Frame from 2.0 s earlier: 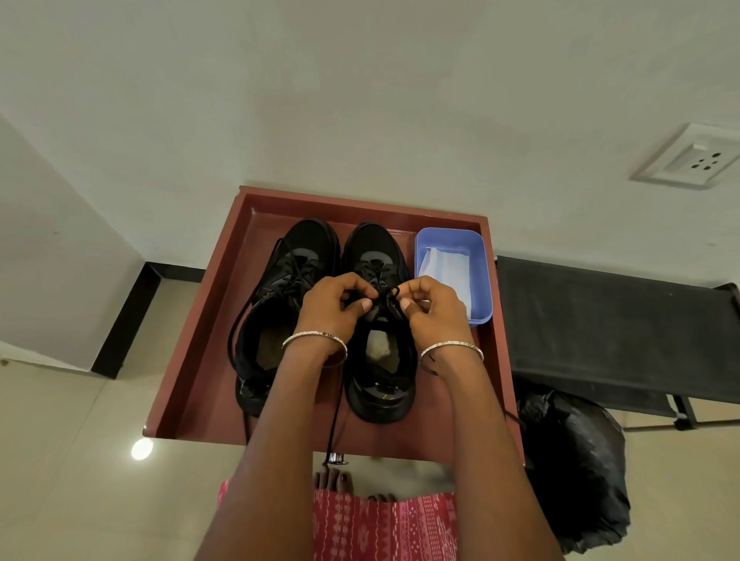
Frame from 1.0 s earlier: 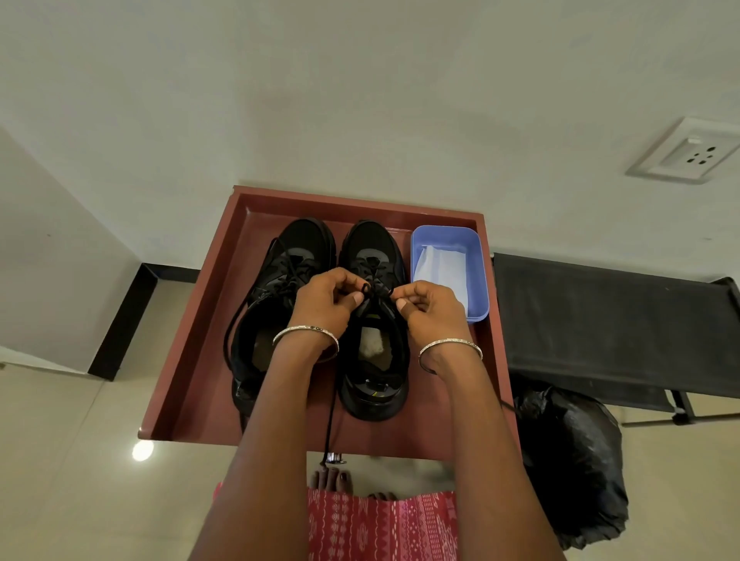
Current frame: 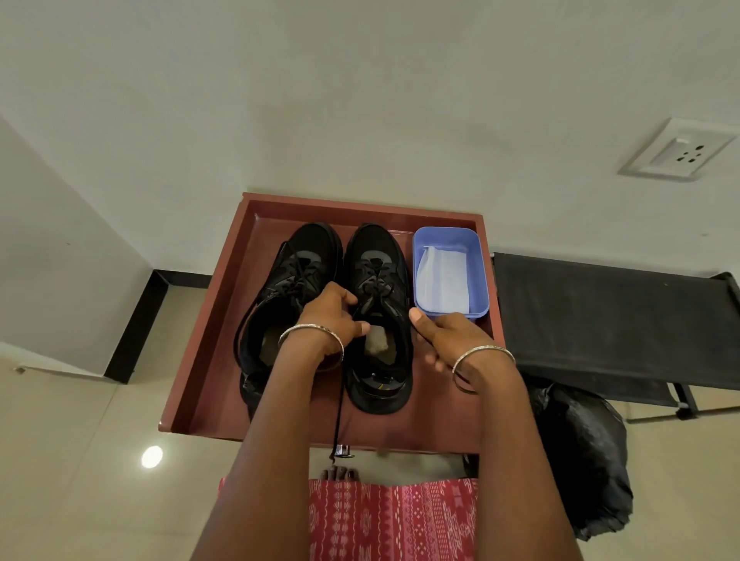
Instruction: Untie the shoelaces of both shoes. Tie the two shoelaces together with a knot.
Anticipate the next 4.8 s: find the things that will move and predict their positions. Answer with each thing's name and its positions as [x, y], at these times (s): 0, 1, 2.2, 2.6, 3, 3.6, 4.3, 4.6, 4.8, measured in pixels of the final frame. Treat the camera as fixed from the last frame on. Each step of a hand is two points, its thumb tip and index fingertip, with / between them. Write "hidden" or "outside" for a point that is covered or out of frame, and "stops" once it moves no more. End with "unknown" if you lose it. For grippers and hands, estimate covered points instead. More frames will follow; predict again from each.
black shoelace: [390, 303] [416, 232] [379, 194] [366, 164] [365, 182] [450, 366] hidden hidden hidden
left hand: [366, 329]/[354, 304] [400, 313]/[371, 269] [368, 25]/[376, 97] outside/[358, 43] unknown
right hand: [410, 309]/[420, 346] [455, 164]/[432, 202] [348, 327]/[398, 317] [350, 324]/[401, 313] [436, 286]/[424, 307] unknown

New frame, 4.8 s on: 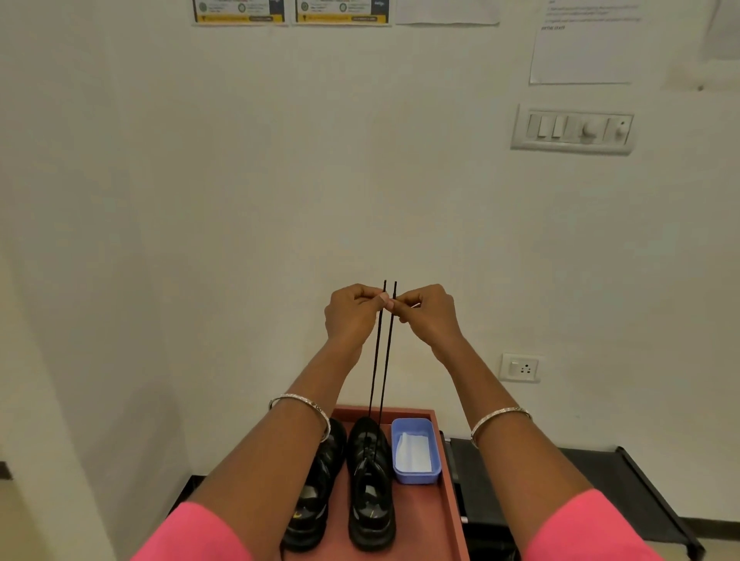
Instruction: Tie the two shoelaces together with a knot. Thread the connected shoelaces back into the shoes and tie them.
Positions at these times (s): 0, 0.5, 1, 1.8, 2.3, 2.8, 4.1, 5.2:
black shoelace: [380, 364] [385, 370] [388, 370] [396, 359] [390, 366] [380, 359] [368, 452] [370, 462]
left hand: [384, 295]/[386, 295] [396, 309]/[396, 302] [394, 305]/[394, 304] [395, 329]/[402, 328] [395, 311]/[395, 315] [385, 304]/[384, 307] [256, 429]/[240, 447] [359, 456]/[361, 459]
right hand: [384, 297]/[389, 309] [399, 311]/[395, 310] [407, 298]/[391, 310] [404, 332]/[401, 337] [408, 301]/[406, 318] [404, 303]/[403, 302] [493, 471]/[492, 467] [379, 466]/[377, 466]

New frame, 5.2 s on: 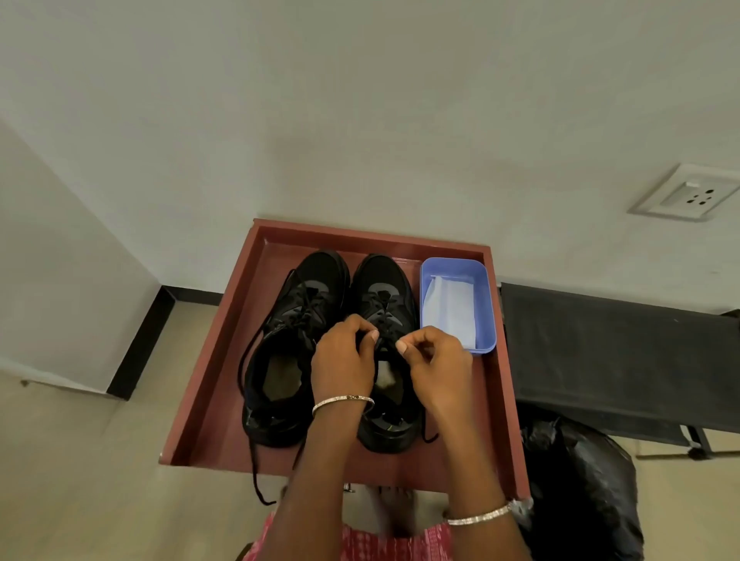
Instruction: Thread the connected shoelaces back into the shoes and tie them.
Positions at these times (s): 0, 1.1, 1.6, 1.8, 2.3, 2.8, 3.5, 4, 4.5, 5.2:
black shoelace: [387, 339] [387, 337] [390, 334] [387, 327] [390, 314] [396, 315] [386, 308] [394, 314] [397, 316] [384, 319]
left hand: [371, 330]/[373, 333] [358, 323]/[363, 344] [365, 301]/[377, 333] [363, 302]/[377, 315] [375, 318]/[385, 305] [386, 314]/[376, 308] [388, 314]/[385, 308] [389, 320]/[394, 318] [382, 316]/[385, 312] [384, 314]/[381, 317]
right hand: [402, 344]/[399, 346] [413, 325]/[407, 347] [425, 304]/[411, 327] [423, 305]/[407, 311] [408, 309]/[397, 296] [404, 306]/[414, 310] [392, 307]/[387, 309] [399, 302]/[393, 308] [409, 294]/[411, 293] [387, 322]/[397, 322]

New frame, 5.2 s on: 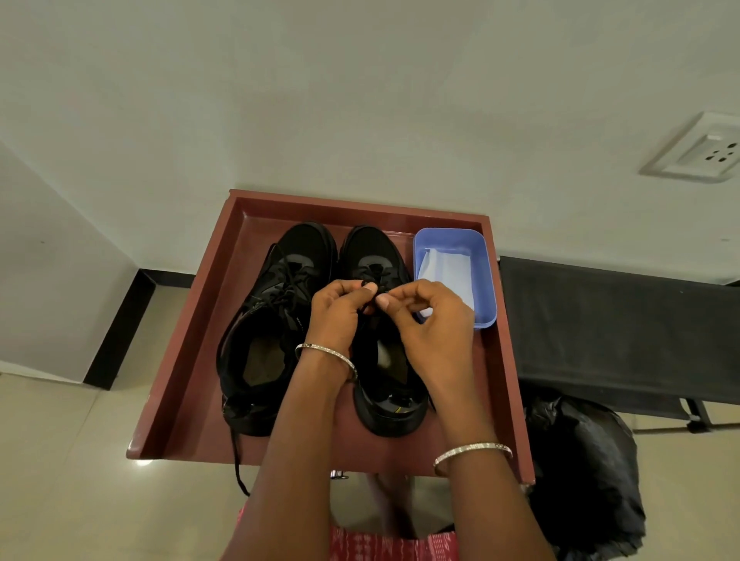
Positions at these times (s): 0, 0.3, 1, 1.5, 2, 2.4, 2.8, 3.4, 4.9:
black sneaker: [274, 326] [274, 326] [274, 326] [274, 326] [274, 326] [270, 328] [288, 344] [295, 347] [282, 348]
black shoelace: [284, 288] [284, 288] [284, 288] [284, 288] [284, 288] [284, 288] [298, 302] [382, 235] [298, 305]
left hand: [375, 289]/[371, 291] [364, 295]/[363, 291] [343, 301]/[350, 295] [345, 299]/[338, 292] [298, 370]/[307, 361] [253, 363]/[223, 327] [260, 381]/[264, 342] [250, 324]/[267, 311] [282, 309]/[287, 303]
right hand: [378, 296]/[389, 296] [405, 292]/[399, 301] [421, 301]/[415, 309] [412, 307]/[417, 303] [413, 359]/[417, 337] [316, 349]/[312, 334] [298, 305]/[300, 315] [462, 237]/[442, 210] [304, 306]/[293, 304]

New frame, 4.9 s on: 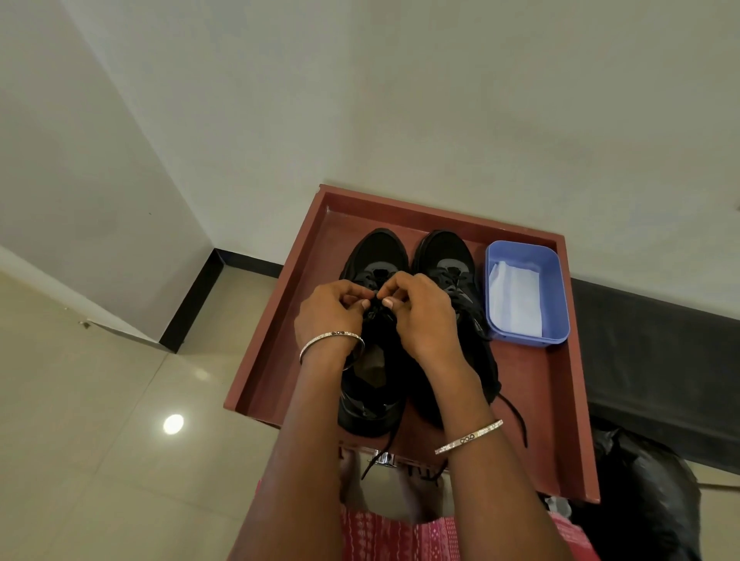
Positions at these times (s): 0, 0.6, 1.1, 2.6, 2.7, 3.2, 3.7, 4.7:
left hand: [367, 297]/[373, 292] [364, 298]/[368, 295] [362, 295]/[372, 294] [366, 308]/[363, 289] [366, 309]/[367, 294] [369, 308]/[375, 302] [365, 284]/[371, 280] [381, 331]/[350, 290]
right hand: [388, 297]/[379, 294] [392, 301]/[382, 298] [393, 297]/[386, 292] [404, 309]/[394, 303] [397, 303]/[393, 301] [399, 295]/[395, 294] [403, 297]/[399, 297] [401, 312]/[409, 342]

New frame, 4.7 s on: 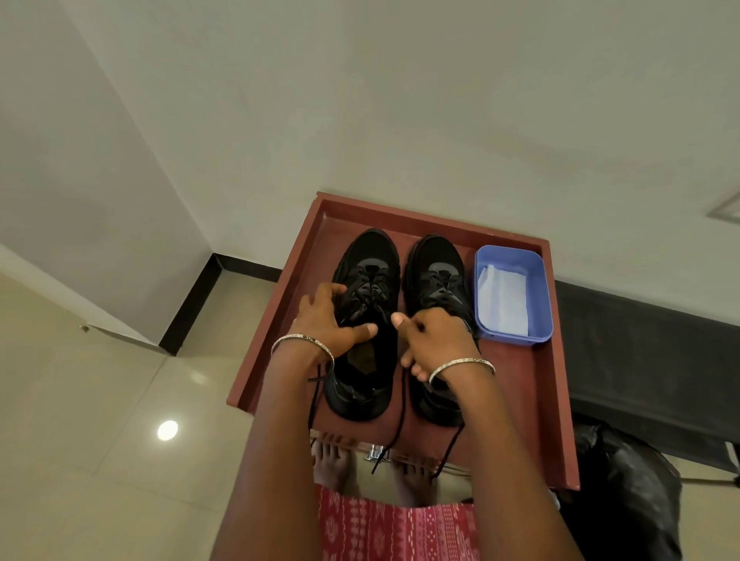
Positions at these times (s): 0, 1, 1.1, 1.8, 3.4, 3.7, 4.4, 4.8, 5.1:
black sneaker: [364, 324] [371, 333] [372, 332] [367, 330] hidden hidden [363, 429] stops
black shoelace: [379, 304] [520, 171] [510, 153] [475, 99] hidden hidden [426, 159] hidden hidden
left hand: [376, 330]/[347, 292] [397, 335]/[354, 295] stops
right hand: [394, 313]/[403, 341] [623, 21]/[583, 62] outside/[581, 6] outside unknown

